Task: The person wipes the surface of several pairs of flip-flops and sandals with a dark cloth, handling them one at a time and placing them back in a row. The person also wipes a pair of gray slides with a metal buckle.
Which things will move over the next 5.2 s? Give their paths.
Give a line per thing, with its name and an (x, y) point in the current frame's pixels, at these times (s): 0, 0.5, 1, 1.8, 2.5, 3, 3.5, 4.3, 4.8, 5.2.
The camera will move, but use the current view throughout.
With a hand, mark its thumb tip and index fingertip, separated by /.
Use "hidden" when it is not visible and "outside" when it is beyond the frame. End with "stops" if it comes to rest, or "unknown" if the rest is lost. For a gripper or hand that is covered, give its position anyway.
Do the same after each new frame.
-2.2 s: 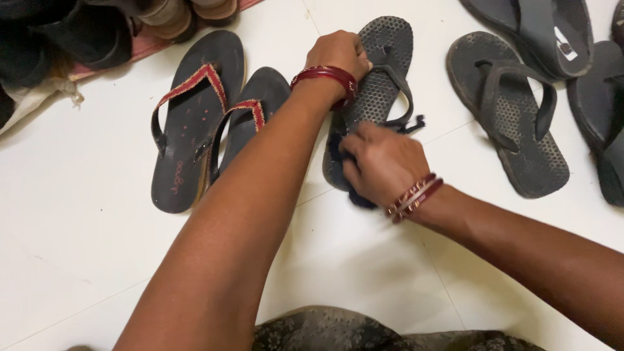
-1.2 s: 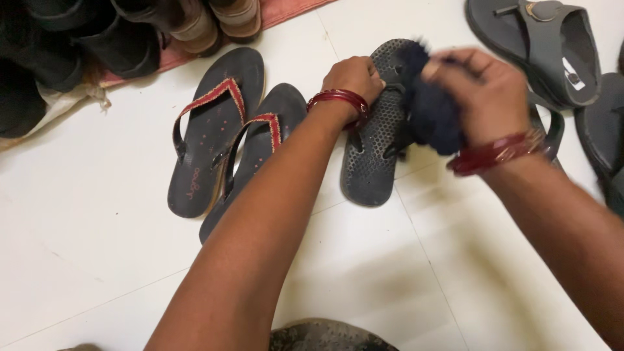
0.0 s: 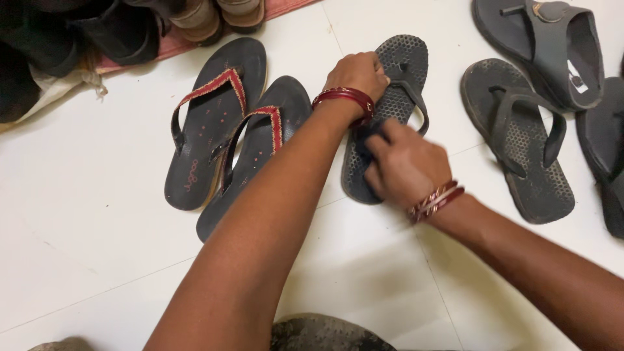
dark cloth: (368, 141) (459, 126) (350, 110) (358, 111) (447, 90) (417, 41) (448, 107) (395, 157) (548, 137) (477, 123)
gray textured flip-flop: (386, 115) (394, 117) (377, 125) (380, 125) (386, 110) (389, 122) (387, 115) (386, 111) (354, 104) (355, 96)
gray textured flip-flop: (518, 139) (518, 139) (518, 139) (518, 139) (518, 139) (518, 139) (518, 139) (518, 139) (588, 127) (510, 132)
left hand: (387, 80)/(378, 76) (396, 133)/(387, 77) (406, 162)/(414, 139) (407, 157)/(415, 133) (402, 149)/(406, 106) (363, 103)/(365, 67) (371, 92)/(362, 68) (371, 83)/(364, 72) (340, 57)/(338, 44) (373, 91)/(380, 77)
right hand: (374, 166)/(374, 149) (455, 114)/(462, 95) (360, 112)/(351, 103) (377, 102)/(360, 100) (447, 80)/(451, 65) (417, 55)/(421, 39) (446, 101)/(454, 77) (382, 197)/(376, 179) (530, 149)/(562, 130) (463, 123)/(492, 105)

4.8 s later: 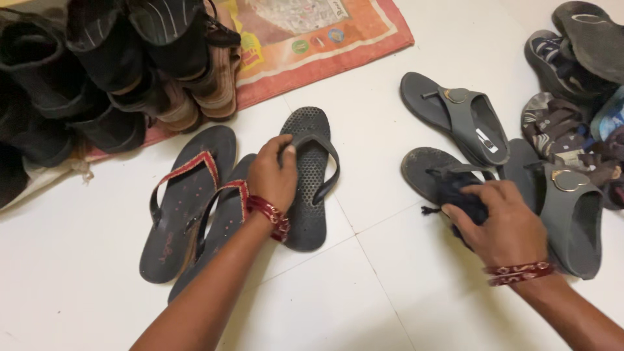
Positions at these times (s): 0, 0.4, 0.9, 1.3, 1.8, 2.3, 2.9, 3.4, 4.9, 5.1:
dark cloth: (460, 200) (410, 189) (481, 159) (399, 144) (393, 166) (375, 139) (413, 202) (431, 174) (379, 222) (369, 190)
gray textured flip-flop: (307, 178) (306, 173) (289, 181) stops
gray textured flip-flop: (466, 197) (424, 201) (383, 210) (377, 213) (370, 211) (381, 210) (378, 207) (384, 200) (371, 203) (375, 204)
left hand: (291, 144)/(289, 134) (319, 169)/(324, 159) (378, 197)/(357, 162) (362, 189)/(361, 170) (357, 183)/(360, 163) (380, 195)/(359, 155) (375, 194)/(358, 156) (371, 182)/(350, 157) (351, 179)/(355, 154) (357, 182)/(353, 159)
right hand: (449, 210)/(469, 193) (399, 190)/(420, 174) (462, 135)/(456, 137) (385, 139)/(392, 124) (398, 162)/(400, 154) (375, 150)/(374, 134) (407, 220)/(398, 197) (422, 171)/(426, 156) (374, 244)/(370, 223) (375, 194)/(374, 182)

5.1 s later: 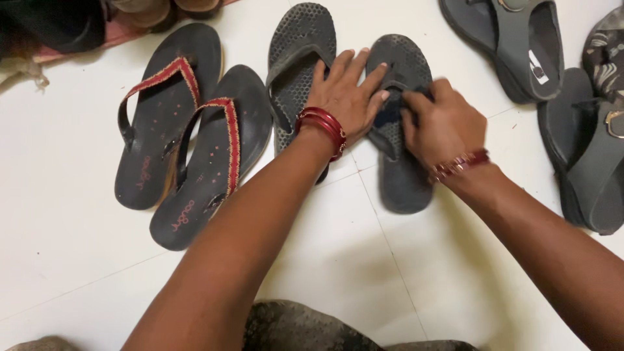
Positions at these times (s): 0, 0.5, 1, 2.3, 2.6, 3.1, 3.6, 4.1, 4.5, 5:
dark cloth: (398, 105) (400, 180) (395, 138) (409, 83) (389, 89) (398, 108) (389, 141) (485, 117) (493, 116) (493, 116)
left hand: (382, 95)/(380, 64) (383, 95)/(381, 63) (382, 97)/(382, 63) (382, 100)/(381, 69) (378, 101)/(370, 75) (380, 94)/(382, 60) (383, 93)/(383, 59) (384, 93)/(380, 57) (376, 94)/(371, 64) (246, 96)/(248, 89)
right hand: (404, 111)/(405, 96) (394, 214)/(390, 186) (400, 162)/(398, 139) (414, 99)/(417, 81) (389, 119)/(395, 104) (403, 118)/(407, 101) (394, 166)/(395, 146) (487, 122)/(498, 100) (381, 124)/(391, 105) (354, 102)/(370, 92)

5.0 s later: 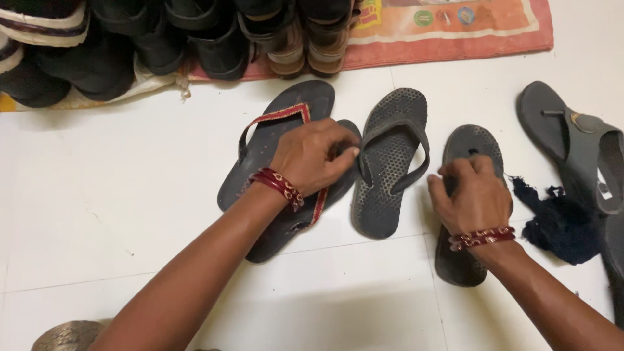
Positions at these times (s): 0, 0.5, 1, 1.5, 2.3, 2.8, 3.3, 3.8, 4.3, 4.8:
gray textured flip-flop: (389, 163) (391, 158) (424, 165) (413, 158) (504, 78) outside outside outside outside outside
gray textured flip-flop: (468, 203) (467, 197) (488, 187) (479, 182) (615, 88) outside outside outside outside outside
left hand: (350, 154)/(350, 148) (387, 142)/(380, 119) (441, 139)/(440, 118) (422, 132)/(416, 118) outside outside outside outside outside (414, 7)/outside
right hand: (432, 178)/(446, 173) (424, 209)/(470, 197) (471, 182)/(479, 173) (430, 162)/(456, 173) outside/(610, 45) outside outside outside outside outside

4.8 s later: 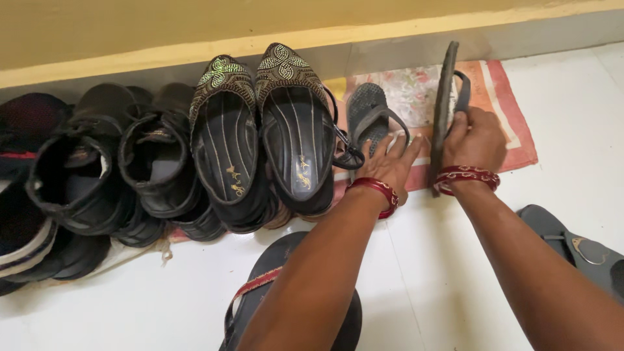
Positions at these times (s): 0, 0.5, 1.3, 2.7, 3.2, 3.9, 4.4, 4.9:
gray textured flip-flop: (371, 141) (378, 140) (379, 141) (388, 206) stops
gray textured flip-flop: (445, 117) (418, 133) (427, 129) (433, 148) stops
black flip-flop with red strap: hidden hidden hidden (273, 335) (351, 329) (353, 310) (365, 299) (411, 225)
black flip-flop with red strap: (317, 317) (317, 317) (317, 317) (310, 350) (411, 298) (401, 295) (427, 280) (487, 228)
left hand: (396, 192)/(419, 134) (399, 187)/(382, 131) (406, 224)/(394, 143) (264, 322)/(247, 294) (330, 307)/(316, 292) (334, 304)/(320, 287) (349, 293)/(333, 279) (390, 229)/(372, 215)
right hand: (460, 115)/(461, 116) (406, 141)/(414, 125) (420, 142)/(421, 133) outside/(320, 336) (424, 294)/(431, 268) (381, 325)/(413, 320) (422, 297)/(427, 296) (505, 242)/(505, 242)

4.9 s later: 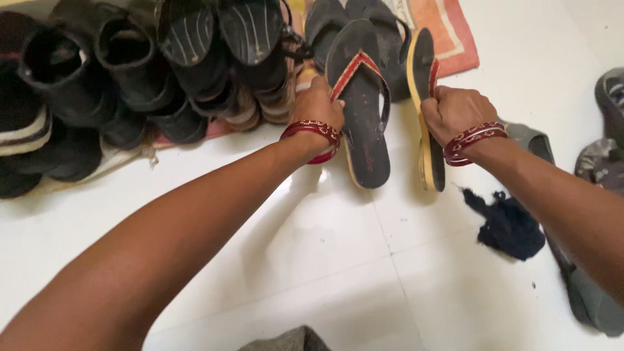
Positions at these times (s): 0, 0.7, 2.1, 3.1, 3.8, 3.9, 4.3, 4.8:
dark cloth: (510, 227) (510, 227) (510, 227) (510, 227) (510, 227) (510, 227) (493, 197) (593, 187)
black flip-flop with red strap: (359, 102) (342, 49) (325, 22) (343, 46) stops
black flip-flop with red strap: (427, 109) (397, 25) (406, 39) stops
left hand: (340, 104)/(326, 95) (339, 36)/(318, 14) (392, 54)/outside (507, 97)/(515, 20) (426, 184)/(442, 158) (429, 187)/(445, 165) (424, 212)/(428, 165) (435, 220)/(435, 182)
right hand: (431, 102)/(435, 110) (402, 26)/(404, 25) (484, 0)/outside outside (583, 200)/(576, 184) (543, 223)/(546, 190) (490, 206)/(512, 188) outside

